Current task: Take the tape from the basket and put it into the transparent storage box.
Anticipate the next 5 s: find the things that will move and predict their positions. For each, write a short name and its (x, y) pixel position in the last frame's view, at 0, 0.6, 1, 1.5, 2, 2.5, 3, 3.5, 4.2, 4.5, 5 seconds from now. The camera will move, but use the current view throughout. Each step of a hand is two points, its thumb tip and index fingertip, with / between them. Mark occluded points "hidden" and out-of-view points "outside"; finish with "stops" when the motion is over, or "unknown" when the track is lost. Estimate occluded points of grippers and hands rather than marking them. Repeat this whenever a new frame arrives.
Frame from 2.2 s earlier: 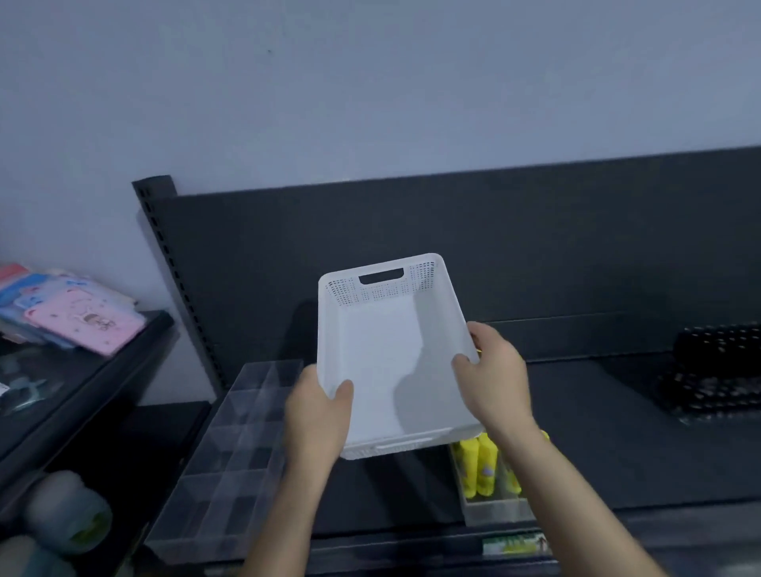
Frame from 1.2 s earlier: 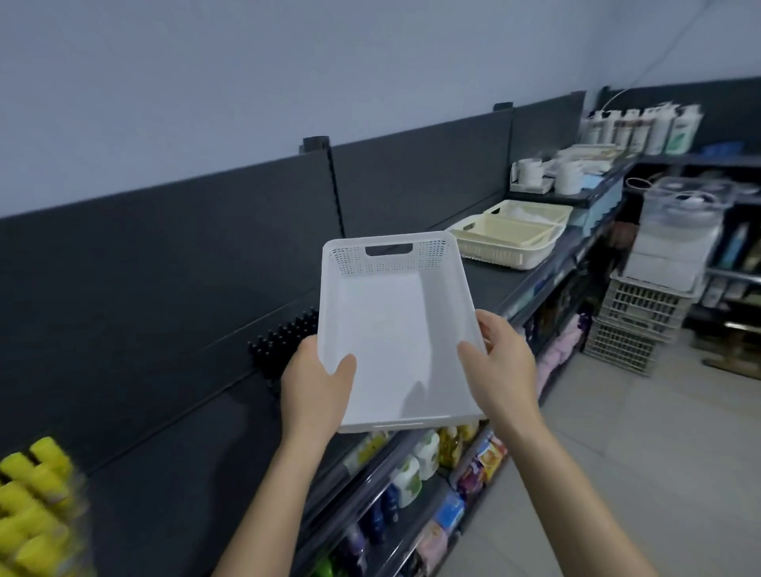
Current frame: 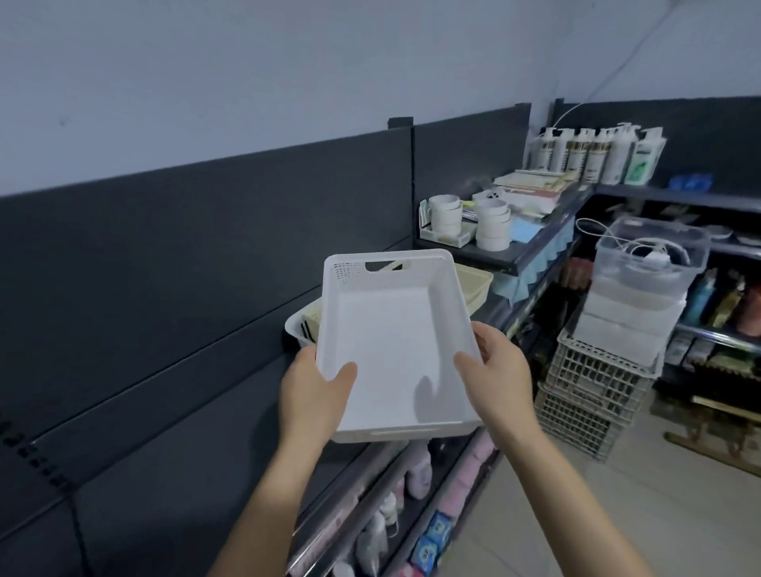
white plastic basket: (396, 345) (397, 278) (378, 299) (377, 305) (372, 308) (372, 308) (372, 308) (372, 308) (372, 308) (372, 308) hidden
cream plastic basket: (472, 285) (472, 285) (472, 285) (472, 285) (472, 285) (444, 281) (447, 280) (466, 249) (484, 268) (476, 440) outside
left hand: (347, 364)/(339, 359) (373, 303)/(367, 300) (361, 319)/(359, 318) (361, 319)/(340, 331) (446, 255)/(428, 254) (428, 267)/(420, 272) (422, 284)/(405, 277) (433, 252)/(438, 243) (459, 288)/(453, 255) (478, 538)/(448, 483) unknown
right hand: (463, 356)/(455, 326) (441, 269)/(425, 253) (415, 286)/(402, 281) (403, 281)/(409, 286) (443, 262)/(435, 259) (452, 268)/(444, 264) (454, 260)/(457, 260) (463, 230)/(473, 225) (456, 229)/(458, 237) (419, 351)/(430, 366) outside

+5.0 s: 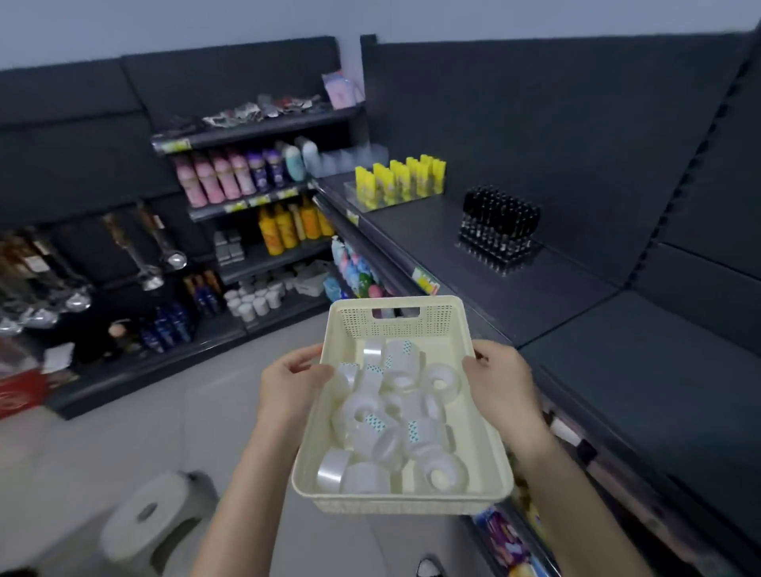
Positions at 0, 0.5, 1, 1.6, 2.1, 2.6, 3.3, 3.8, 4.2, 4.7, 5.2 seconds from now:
cream plastic basket: (401, 404) (332, 268) (280, 206) (294, 163) (315, 133) (336, 131) (349, 138) (348, 129) stops
clear tape roll: hidden hidden hidden hidden hidden hidden hidden (351, 162) (352, 165) (364, 135) (362, 133)
left hand: (332, 372)/(335, 344) (284, 268)/(282, 250) (252, 205)/(252, 188) (276, 163)/(277, 153) (320, 136)/(321, 126) (346, 137)/(353, 128) (364, 144)/(370, 143) (348, 168)/(364, 169) (348, 171)/(367, 170) (367, 146)/(380, 138) (367, 141)/(374, 135)
right hand: (475, 362)/(475, 378) (379, 246)/(378, 253) (322, 201)/(316, 204) (331, 162)/(329, 164) (359, 152)/(355, 152) (377, 155)/(377, 158) (387, 161)/(390, 163) (375, 157)/(384, 154) (376, 164)/(385, 163) (374, 158)/(383, 158) (376, 165)/(382, 161)

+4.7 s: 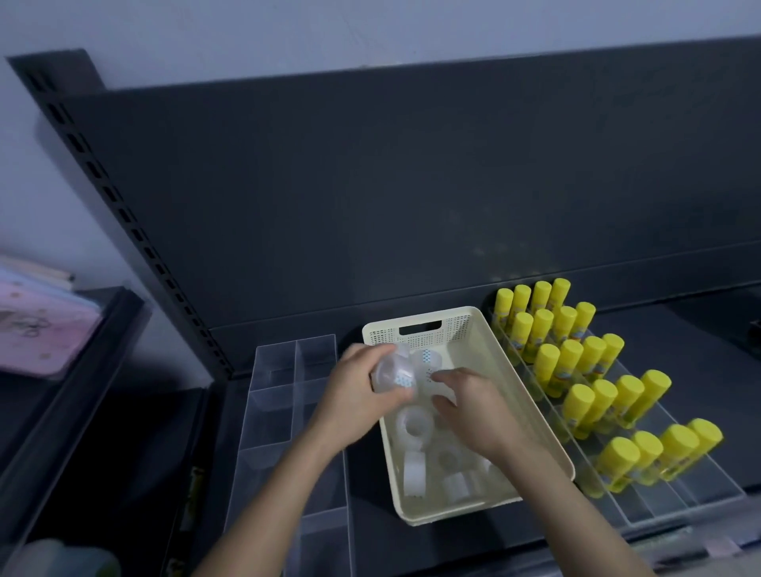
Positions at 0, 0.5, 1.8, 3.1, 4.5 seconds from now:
clear tape roll: (394, 372) (287, 371) (282, 379) (272, 381) (272, 381)
clear tape roll: hidden hidden (318, 356) (311, 370) (311, 370)
left hand: (411, 388)/(398, 341) (301, 374)/(279, 344) (289, 386)/(290, 355) (384, 350)/(389, 337) (284, 347)/(270, 324)
right hand: (436, 392)/(430, 370) (401, 397)/(393, 377) (312, 359)/(319, 344) (420, 363)/(425, 350) (318, 352)/(328, 324)

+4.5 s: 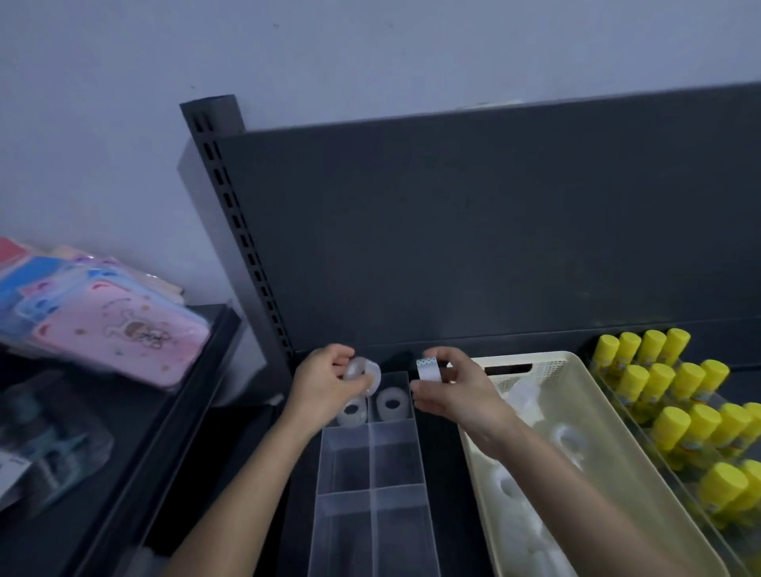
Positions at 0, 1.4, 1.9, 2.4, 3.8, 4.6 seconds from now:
clear tape roll: (363, 376) hidden (349, 392) stops
clear tape roll: (428, 371) (392, 390) stops
clear tape roll: hidden hidden hidden (513, 384) (351, 463) (354, 469)
clear tape roll: hidden hidden (526, 393) (528, 385) (392, 454) (393, 453)
left hand: (370, 376)/(356, 351) (396, 373)/(403, 374) (489, 393)/(489, 382) (514, 403)/(502, 379) (357, 462)/(361, 432) (536, 505)/(515, 470)
right hand: (410, 387)/(419, 358) (436, 377)/(428, 362) (533, 394)/(536, 375) (527, 389)/(531, 366) (396, 448)/(395, 436) (574, 438)/(559, 418)

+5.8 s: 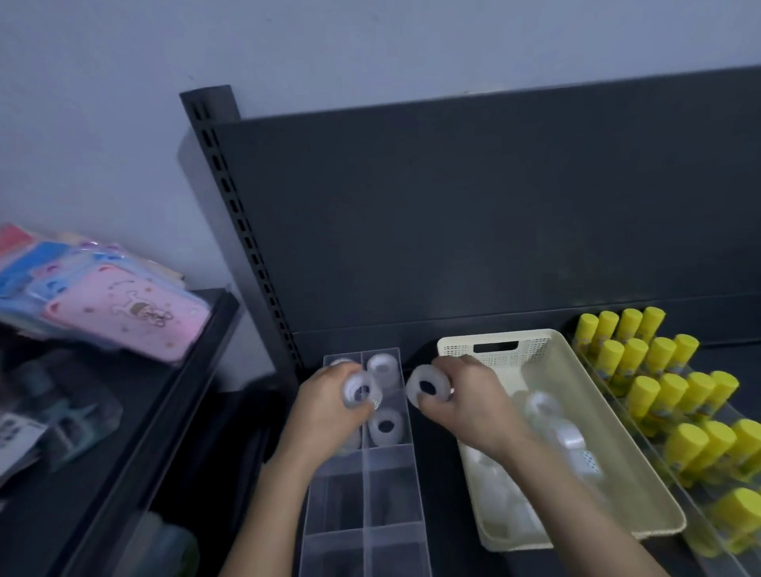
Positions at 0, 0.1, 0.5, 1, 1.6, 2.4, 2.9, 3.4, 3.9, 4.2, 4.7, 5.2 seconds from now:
clear tape roll: (361, 391) (350, 401) (343, 421) stops
clear tape roll: (428, 387) (400, 394) (382, 417) stops
clear tape roll: hidden hidden hidden hidden hidden (478, 405) (368, 435) (340, 492) stops
clear tape roll: hidden hidden hidden hidden hidden hidden (447, 425) (384, 484) (392, 484) stops
clear tape roll: hidden hidden hidden hidden (499, 498) (499, 498) (499, 498) (499, 498) (499, 498) (499, 498) (489, 424) (371, 432)
clear tape roll: hidden hidden hidden hidden (539, 518) (539, 518) (539, 518) (539, 518) (539, 518) (539, 518) (485, 473) (433, 430)
left hand: (369, 403)/(371, 381) (356, 412)/(352, 389) (343, 429)/(347, 410) (384, 409)/(379, 375) (483, 438)/(489, 437) (472, 426)/(476, 381) (369, 455)/(374, 422) (350, 501)/(347, 474) (479, 473)/(483, 431) (498, 491)/(502, 473) (499, 445)/(500, 392) (386, 452)/(381, 416)
right hand: (422, 392)/(441, 391) (394, 402)/(407, 397) (383, 421)/(392, 404) (415, 393)/(411, 368) (555, 428)/(544, 425) (519, 464)/(509, 448) (435, 435)/(433, 391) (382, 497)/(386, 472) (489, 420)/(486, 398) (551, 428)/(544, 416) (533, 517)/(547, 519) (427, 444)/(422, 414)

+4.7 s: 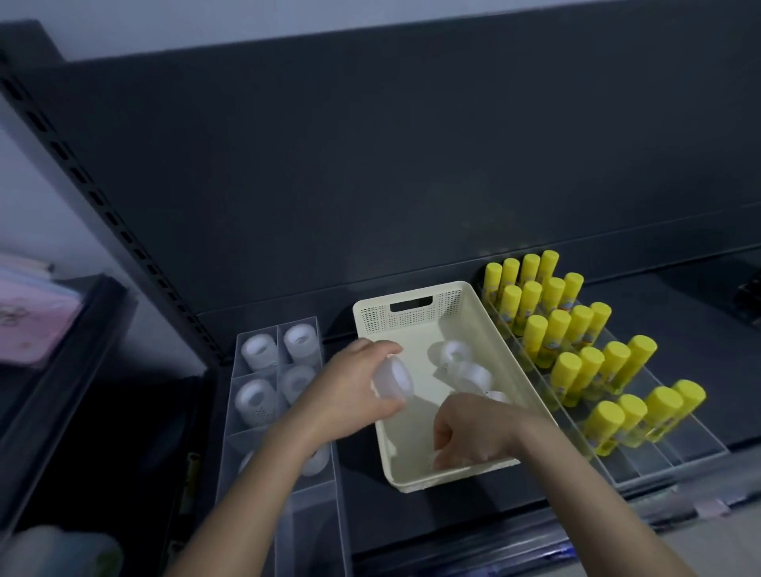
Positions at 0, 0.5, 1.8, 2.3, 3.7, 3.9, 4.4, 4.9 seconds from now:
clear tape roll: (394, 379) (271, 406) hidden (258, 452) stops
clear tape roll: (386, 426) (333, 394) (303, 442) (303, 442) (303, 442) (303, 442) (303, 442) hidden
clear tape roll: hidden hidden hidden hidden (234, 558) (239, 560) (248, 565) (269, 559)
clear tape roll: hidden hidden hidden hidden (299, 509) (291, 542) (305, 549) (313, 540)
left hand: (402, 398)/(404, 347) (289, 423)/(280, 388) (380, 389)/(377, 357) (449, 369)/(464, 336) (255, 565)/(252, 525) (249, 566)/(254, 511) (269, 554)/(271, 479) (388, 417)/(386, 385)
right hand: (437, 457)/(451, 456) (329, 408)/(325, 380) (409, 359)/(408, 338) (470, 366)/(464, 355) (287, 521)/(286, 458) (285, 543)/(287, 506) (312, 539)/(296, 481) (446, 425)/(455, 405)

